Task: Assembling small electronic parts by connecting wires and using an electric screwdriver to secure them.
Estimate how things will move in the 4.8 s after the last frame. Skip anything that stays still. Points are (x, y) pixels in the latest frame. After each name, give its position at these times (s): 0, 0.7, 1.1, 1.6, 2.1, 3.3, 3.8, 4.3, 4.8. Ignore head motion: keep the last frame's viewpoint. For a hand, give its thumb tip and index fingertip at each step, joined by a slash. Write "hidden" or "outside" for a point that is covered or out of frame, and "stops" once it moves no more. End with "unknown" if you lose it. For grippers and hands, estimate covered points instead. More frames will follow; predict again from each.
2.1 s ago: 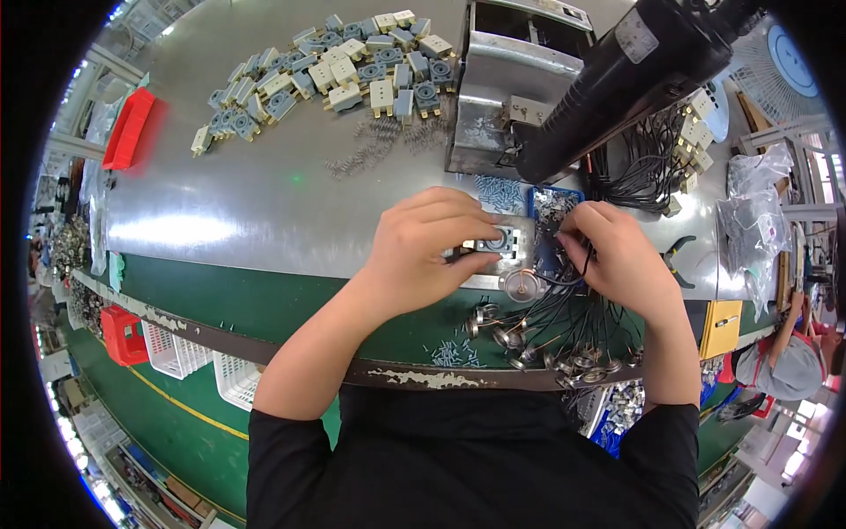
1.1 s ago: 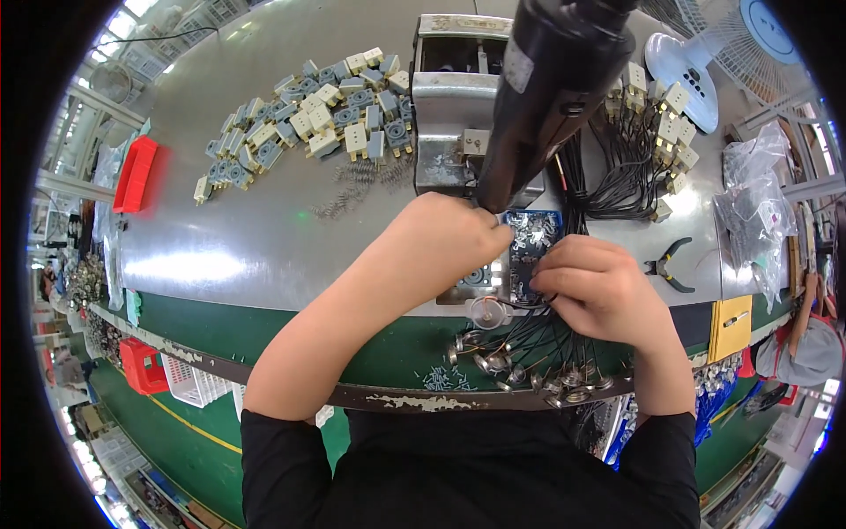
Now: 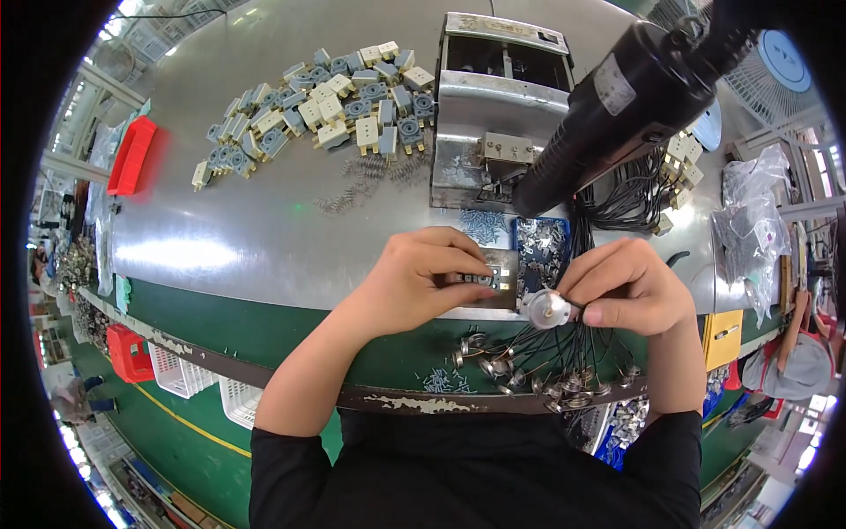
black electric screwdriver: (619, 114) (619, 114) (619, 114) (619, 114) (619, 114) (619, 114) (619, 114) (614, 94) (632, 69)
round metal capsule with black wire: (546, 309) (524, 256) (481, 259) (488, 278) stops
left hand: (482, 294)/(486, 272) (485, 295)/(485, 264) (483, 274)/(491, 231) (492, 295)/(488, 266) (486, 296)/(493, 267) (492, 297)/(483, 263) (494, 296)/(499, 268) stops
right hand: (581, 327)/(567, 312) (553, 272)/(542, 258) (518, 266)/(509, 250) (523, 275)/(514, 265) (528, 281)/(515, 273) (513, 263)/(509, 248) (563, 253)/(569, 243) (706, 107)/(542, 34) (742, 103)/outside

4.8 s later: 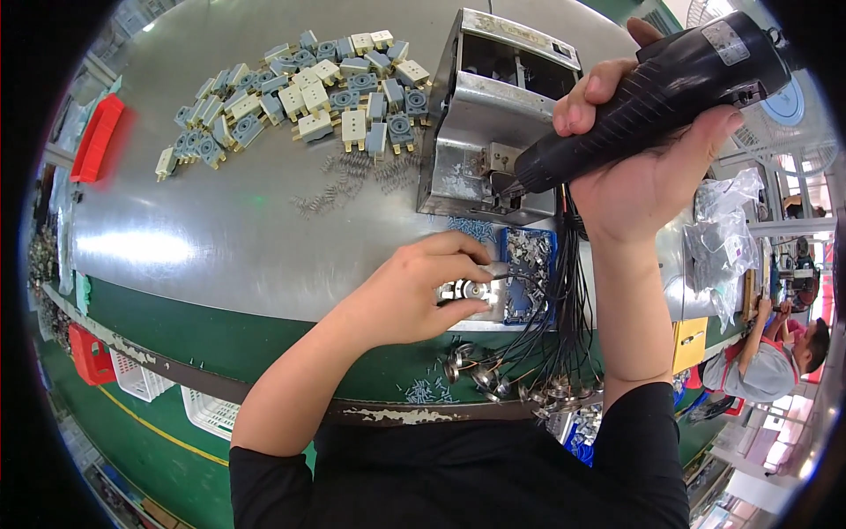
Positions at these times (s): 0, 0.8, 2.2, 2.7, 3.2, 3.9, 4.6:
black electric screwdriver: (654, 101) (646, 122) (641, 288) (676, 138) (656, 110) (647, 119) (601, 219)
right hand: (753, 153)/(628, 26) (753, 156)/(592, 34) (702, 383)/(566, 213) (796, 251)/(666, 30) (764, 150)/(621, 28) (762, 161)/(589, 40) (748, 363)/(551, 99)

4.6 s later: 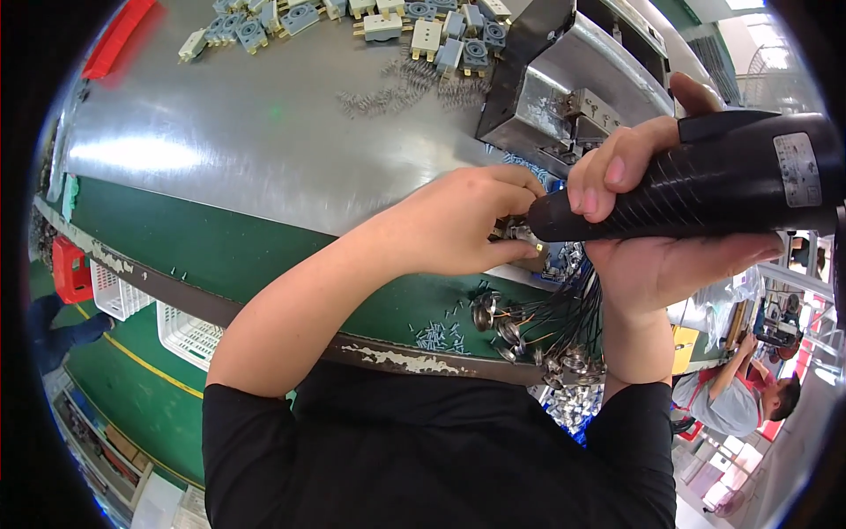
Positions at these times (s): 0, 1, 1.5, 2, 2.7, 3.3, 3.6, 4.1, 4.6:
black electric screwdriver: (701, 183) (699, 197) (693, 125) (707, 126) stops
grey and cream switch housing: (513, 231) (497, 225) (506, 251) (490, 236) (493, 223) (731, 151) (731, 155) (733, 177) (733, 177)
round metal capsule with black wire: (521, 230) (503, 223) (520, 251) (507, 237) (500, 221) hidden hidden hidden hidden
left hand: (530, 256)/(530, 223) (525, 256)/(534, 223) (517, 264)/(530, 240) (505, 249)/(509, 224) (496, 236)/(486, 200) (501, 351)/(513, 331) (500, 355)/(521, 334) (510, 359)/(522, 337) (525, 337)/(551, 295)
right hand: (803, 339)/(680, 64) (786, 288)/(589, 59) (751, 126)/(671, 53) (549, 279)/(564, 201) (503, 261)/(528, 220) (728, 148)/(719, 165) (736, 147)/(752, 162) (624, 250)/(627, 264) (736, 301)/(671, 257)

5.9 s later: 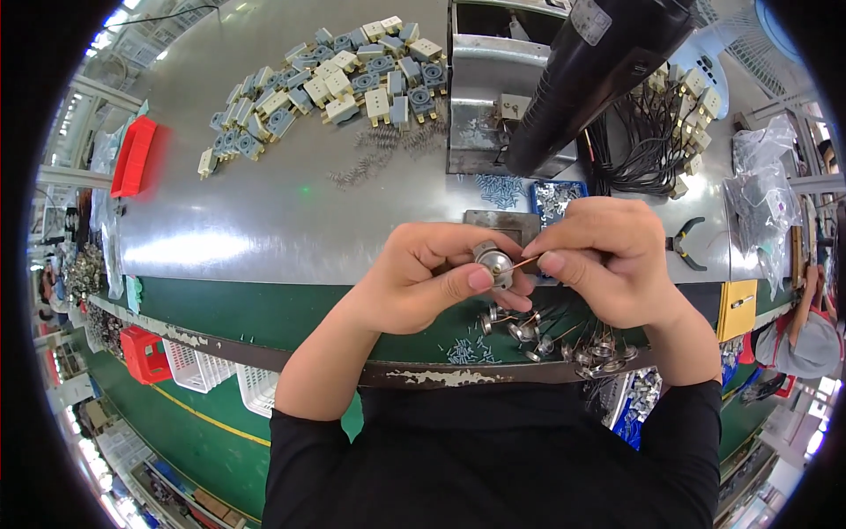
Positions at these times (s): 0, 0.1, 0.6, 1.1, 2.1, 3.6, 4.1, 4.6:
round metal capsule with black wire: (494, 266) (494, 267) (506, 298) (495, 278) (481, 236) hidden (585, 177) (644, 173)
grey and cream switch housing: (250, 147) (250, 147) (250, 147) (250, 147) (250, 147) (309, 210) (370, 250) (512, 238)
left hand: (489, 273)/(517, 253) (487, 271)/(517, 253) (504, 313)/(518, 291) (479, 285)/(509, 275) (476, 230)/(499, 255) (317, 231)/(293, 194) (402, 270)/(369, 201) (524, 264)/(517, 224)
right hand: (538, 265)/(529, 251) (536, 263)/(532, 254) (511, 306)/(543, 281) (542, 258)/(505, 241) (525, 247)/(493, 215) (572, 237)/(571, 230) (577, 215)/(576, 205) (586, 198)/(575, 183)

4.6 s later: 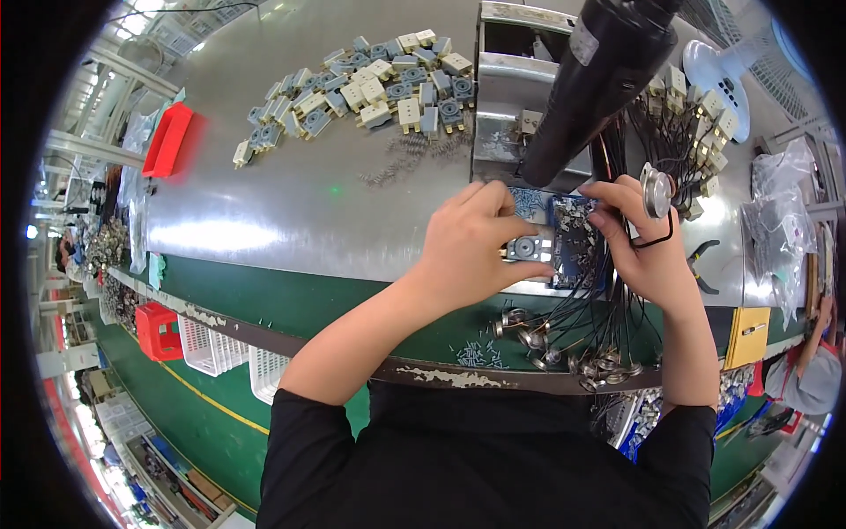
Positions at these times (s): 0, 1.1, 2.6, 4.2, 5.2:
round metal capsule with black wire: (656, 190) (657, 229) (580, 213) (524, 253) (533, 242)
left hand: (538, 273)/(533, 234) (437, 172)/(441, 161) (523, 266)/(523, 246) (524, 272)/(531, 241) (536, 268)/(533, 238)
right hand: (599, 213)/(589, 198) (624, 254)/(612, 250) (605, 241)/(591, 232) (575, 244)/(552, 237) (568, 232)/(564, 219)

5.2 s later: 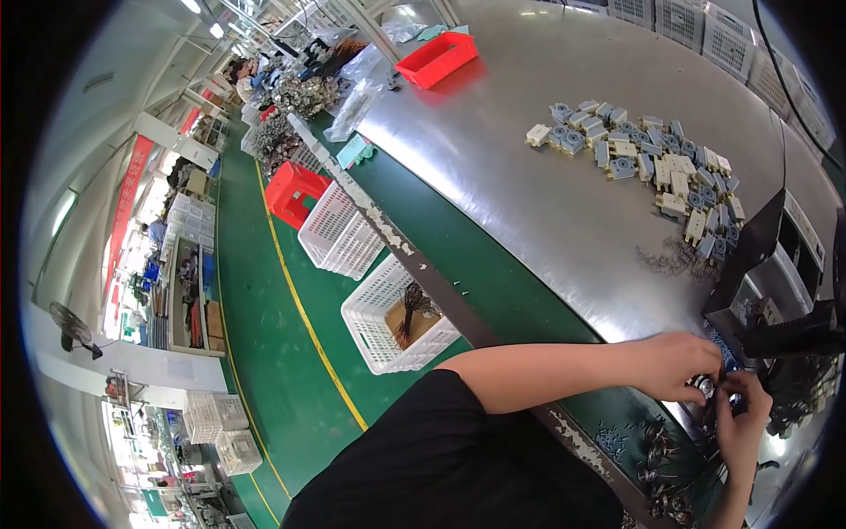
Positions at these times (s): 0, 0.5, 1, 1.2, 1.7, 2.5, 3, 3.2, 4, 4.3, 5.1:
black electric screwdriver: (800, 337) (800, 337) (800, 337) (819, 328) hidden (812, 359) (798, 388) (791, 395) (828, 359) hidden (838, 314)
right hand: (726, 395)/(732, 384) (715, 393)/(726, 375) (815, 348)/(822, 294) (819, 337)/(809, 267) unknown

